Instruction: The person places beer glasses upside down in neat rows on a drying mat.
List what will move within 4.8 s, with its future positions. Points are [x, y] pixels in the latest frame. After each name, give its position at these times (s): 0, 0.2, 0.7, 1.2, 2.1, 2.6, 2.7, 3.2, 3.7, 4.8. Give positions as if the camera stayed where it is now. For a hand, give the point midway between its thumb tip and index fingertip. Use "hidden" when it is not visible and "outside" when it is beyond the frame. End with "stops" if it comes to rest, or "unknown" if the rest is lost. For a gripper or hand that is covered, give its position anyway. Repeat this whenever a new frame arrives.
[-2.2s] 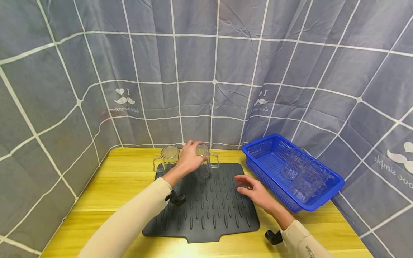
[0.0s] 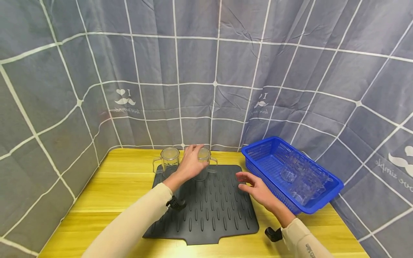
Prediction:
left hand: [204, 154] [204, 155] [206, 161] [209, 170] [209, 182] [208, 184] [208, 184] [209, 187] stops
right hand: [234, 180] [235, 178] [239, 171] [246, 163] [262, 152] [272, 147] [275, 147] [284, 147] [289, 150] [289, 154]

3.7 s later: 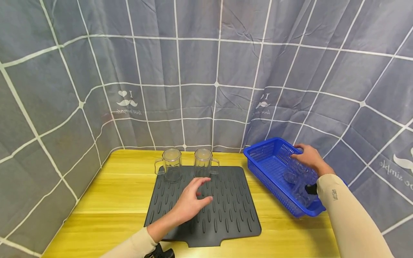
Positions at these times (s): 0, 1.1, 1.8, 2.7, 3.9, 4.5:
clear glass beer mug: [296, 170] [295, 168] [288, 160] [282, 151] [263, 157] [250, 165]
right hand: [292, 151] [292, 155] [288, 148] [287, 141] [275, 147] [262, 154]

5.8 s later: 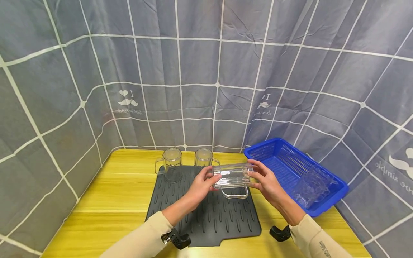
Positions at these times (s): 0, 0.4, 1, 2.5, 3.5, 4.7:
clear glass beer mug: [232, 176] [232, 175] [235, 170] [238, 166] stops
left hand: [215, 171] [216, 168] [223, 158] [240, 154] [240, 156] [240, 159]
right hand: [245, 166] [246, 168] [248, 170] [263, 172] [263, 175] [261, 171]

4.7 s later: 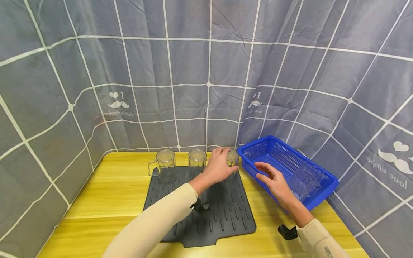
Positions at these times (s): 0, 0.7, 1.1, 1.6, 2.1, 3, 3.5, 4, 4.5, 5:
left hand: [233, 157] [230, 169] [224, 175] [215, 183] [208, 185] [204, 187] [203, 188] stops
right hand: [253, 169] [252, 168] [252, 167] [253, 168] [261, 164] [283, 161] [288, 167] [289, 172] [290, 176] [291, 179]

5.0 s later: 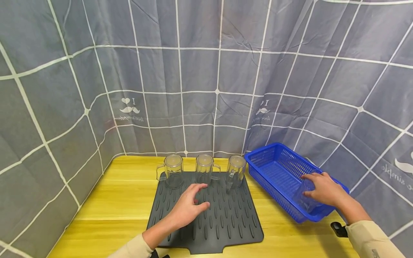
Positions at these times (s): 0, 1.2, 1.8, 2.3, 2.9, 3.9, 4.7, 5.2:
clear glass beer mug: [307, 190] [305, 189] [299, 183] [300, 174] [292, 167] [267, 174] [248, 186] [236, 190]
right hand: [300, 186] [297, 180] [299, 171] [304, 164] [304, 157] [277, 163] [257, 174] [247, 179]

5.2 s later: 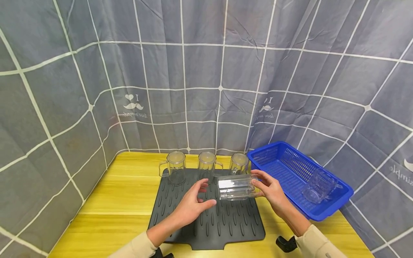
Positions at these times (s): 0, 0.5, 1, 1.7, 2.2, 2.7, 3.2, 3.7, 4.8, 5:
clear glass beer mug: [237, 188] [229, 191] [225, 193] [220, 194] [215, 194] [214, 194] [204, 193] [187, 191] [172, 195] [172, 195]
left hand: [210, 189] [209, 189] [208, 189] [206, 189] [204, 189] [201, 187] [194, 183] [183, 180] [175, 184] [175, 185]
right hand: [249, 177] [241, 181] [237, 184] [233, 185] [229, 187] [227, 189] [228, 189] [230, 190] [230, 195] [230, 195]

